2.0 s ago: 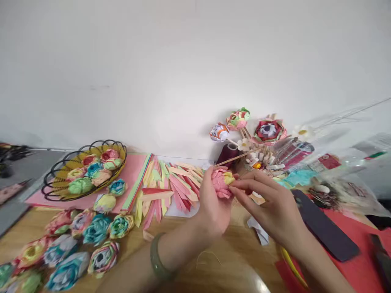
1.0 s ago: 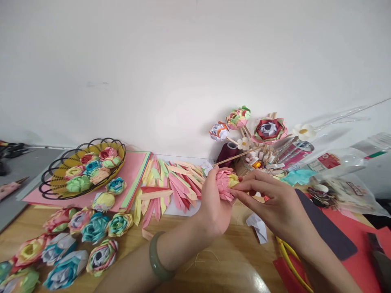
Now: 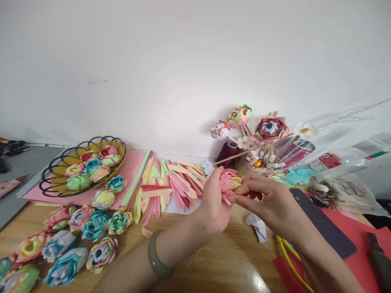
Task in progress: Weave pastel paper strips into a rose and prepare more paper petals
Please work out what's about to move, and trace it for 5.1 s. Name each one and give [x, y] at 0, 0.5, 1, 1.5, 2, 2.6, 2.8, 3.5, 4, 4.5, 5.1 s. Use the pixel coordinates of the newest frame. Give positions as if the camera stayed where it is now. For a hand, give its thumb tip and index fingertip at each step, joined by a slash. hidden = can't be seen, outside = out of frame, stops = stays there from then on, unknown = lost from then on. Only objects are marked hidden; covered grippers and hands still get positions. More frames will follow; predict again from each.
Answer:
pink and yellow paper rose: [229, 184] [229, 184] [229, 184] [227, 182] [227, 180] [226, 181] [226, 180] [223, 176] [226, 177] [225, 176] [229, 176]
left hand: [224, 168]/[234, 171] [224, 167]/[232, 169] [226, 168]/[236, 171] [224, 166]/[231, 168] [221, 164]/[232, 166] [219, 164]/[235, 165] [217, 163]/[233, 164] [208, 158]/[224, 162] [214, 160]/[230, 162] [211, 161]/[227, 161] [209, 157]/[233, 164]
right hand: [229, 193]/[233, 201] [235, 190]/[229, 196] [235, 191]/[237, 200] [234, 191]/[229, 194] [238, 182]/[233, 192] [232, 188]/[232, 191] [233, 187]/[234, 188] [245, 193]/[241, 191] [241, 192]/[230, 193] [261, 189]/[247, 184] [243, 189]/[235, 188]

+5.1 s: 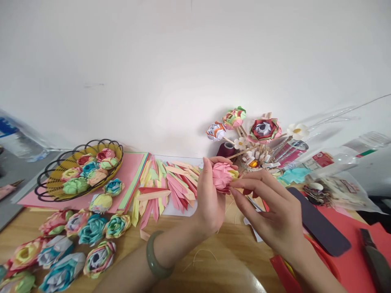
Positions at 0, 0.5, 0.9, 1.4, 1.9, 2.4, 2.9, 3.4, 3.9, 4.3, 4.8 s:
pink and yellow paper rose: [224, 177] [227, 176] [240, 179] [235, 196] [227, 211] [233, 211] [236, 215] [236, 221] [235, 207] stops
left hand: [205, 159]/[228, 164] [215, 166]/[230, 161] [215, 165]/[227, 144] [227, 184]/[241, 179] [217, 193]/[229, 194] [224, 195]/[237, 195] [227, 198]/[242, 202] [230, 205]/[244, 206] [232, 203]/[235, 190] [237, 213]/[242, 197] [236, 219]/[241, 206]
right hand: [238, 189]/[231, 188] [235, 185]/[238, 188] [239, 192]/[249, 173] [258, 211]/[260, 183] [240, 214]/[237, 212] [246, 211]/[242, 206] [249, 212]/[246, 206] [249, 211]/[245, 209] [248, 209]/[245, 215] [249, 209]/[243, 213] [247, 210]/[242, 208]

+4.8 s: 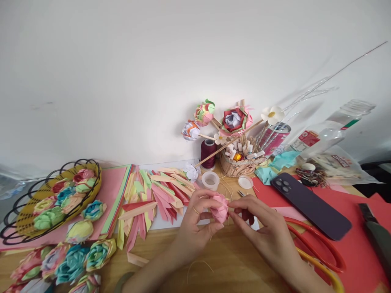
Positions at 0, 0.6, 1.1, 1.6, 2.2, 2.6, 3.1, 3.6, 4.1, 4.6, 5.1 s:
pink and yellow paper rose: [220, 208] [210, 203] [209, 201] [210, 203] [212, 203] [211, 203] [210, 202] [209, 204] [209, 204] [212, 205] [212, 205]
left hand: [221, 223]/[224, 208] [214, 215]/[213, 203] [212, 212]/[213, 202] [212, 215]/[215, 197] [219, 216]/[215, 192] [219, 215]/[214, 189] [219, 215]/[212, 190] [219, 218]/[212, 190] [218, 219]/[213, 189] [219, 223]/[212, 188] [217, 217]/[211, 189]
right hand: [232, 211]/[226, 209] [223, 208]/[214, 203] [213, 202]/[218, 207] [215, 207]/[215, 206] [217, 209]/[217, 211] [217, 208]/[216, 211] [218, 210]/[216, 214] [215, 208]/[215, 215] [216, 209]/[216, 213] [218, 207]/[221, 213] [216, 208]/[219, 210]

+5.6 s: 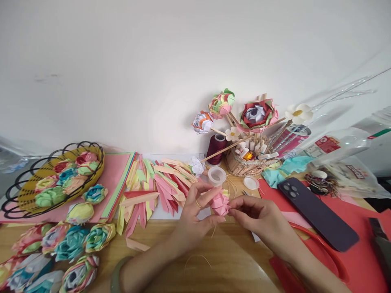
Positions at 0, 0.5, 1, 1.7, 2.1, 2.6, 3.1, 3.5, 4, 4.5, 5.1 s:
left hand: [222, 219]/[220, 189] [222, 218]/[220, 189] [223, 219]/[220, 189] [225, 223]/[222, 190] [222, 219]/[220, 188] [225, 223]/[224, 188] [220, 213]/[225, 189] [222, 215]/[225, 191] [221, 216]/[228, 196] [228, 229]/[229, 196] [223, 212]/[220, 184]
right hand: [227, 209]/[225, 213] [232, 208]/[224, 213] [228, 208]/[223, 214] [227, 211]/[225, 214] [228, 205]/[226, 216] [227, 217]/[229, 220] [228, 207]/[221, 208] [226, 210]/[227, 217] [227, 213]/[221, 217] [226, 217]/[231, 222] [224, 209]/[225, 218]

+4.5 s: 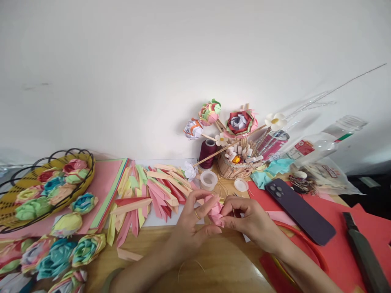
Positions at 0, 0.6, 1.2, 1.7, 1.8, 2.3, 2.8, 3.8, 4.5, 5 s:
pink and yellow paper rose: [214, 210] [210, 202] [208, 202] [198, 197] [201, 199] [207, 205] [206, 205] [208, 205] [206, 204] [201, 196]
white and green paper flower on a stick: [189, 171] [189, 171] [189, 171] [190, 172] [189, 171] hidden hidden [286, 88] [265, 101] [264, 102]
left hand: [219, 230]/[218, 197] [213, 214]/[211, 187] [213, 213]/[210, 187] [196, 196]/[194, 180] [199, 200]/[198, 182] [206, 209]/[205, 188] [206, 209]/[204, 188] [208, 209]/[206, 188] [205, 207]/[204, 188] [190, 193]/[199, 177]
right hand: [216, 218]/[222, 223] [214, 210]/[216, 219] [214, 212]/[217, 217] [208, 164]/[204, 167] [208, 161]/[204, 166] [283, 38]/[279, 59] unknown

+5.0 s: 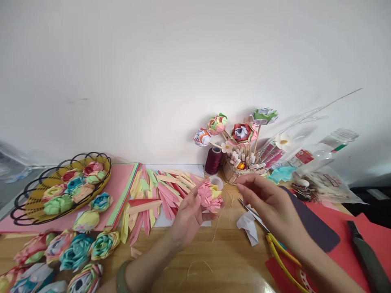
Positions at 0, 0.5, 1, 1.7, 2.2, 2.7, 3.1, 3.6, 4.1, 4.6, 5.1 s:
pink and yellow paper rose: [210, 197] [211, 197] [216, 199] [212, 197] [215, 201] [218, 205] [217, 203] stops
left hand: [202, 194]/[208, 180] [206, 199]/[210, 184] [212, 204]/[210, 186] [218, 213]/[208, 184] [220, 217]/[212, 186] [223, 220]/[215, 187] [222, 216]/[214, 185] [221, 217]/[214, 187] [220, 216]/[213, 187] [219, 213]/[211, 186] [219, 213]/[211, 187]
right hand: [237, 186]/[234, 187] [226, 211]/[223, 207] [227, 212]/[222, 206] [227, 210]/[221, 207] [224, 207]/[225, 212] [225, 207]/[226, 213] [223, 210]/[225, 212] [222, 211]/[223, 215] [225, 210]/[223, 217] [230, 210]/[221, 212] [228, 208]/[221, 210]

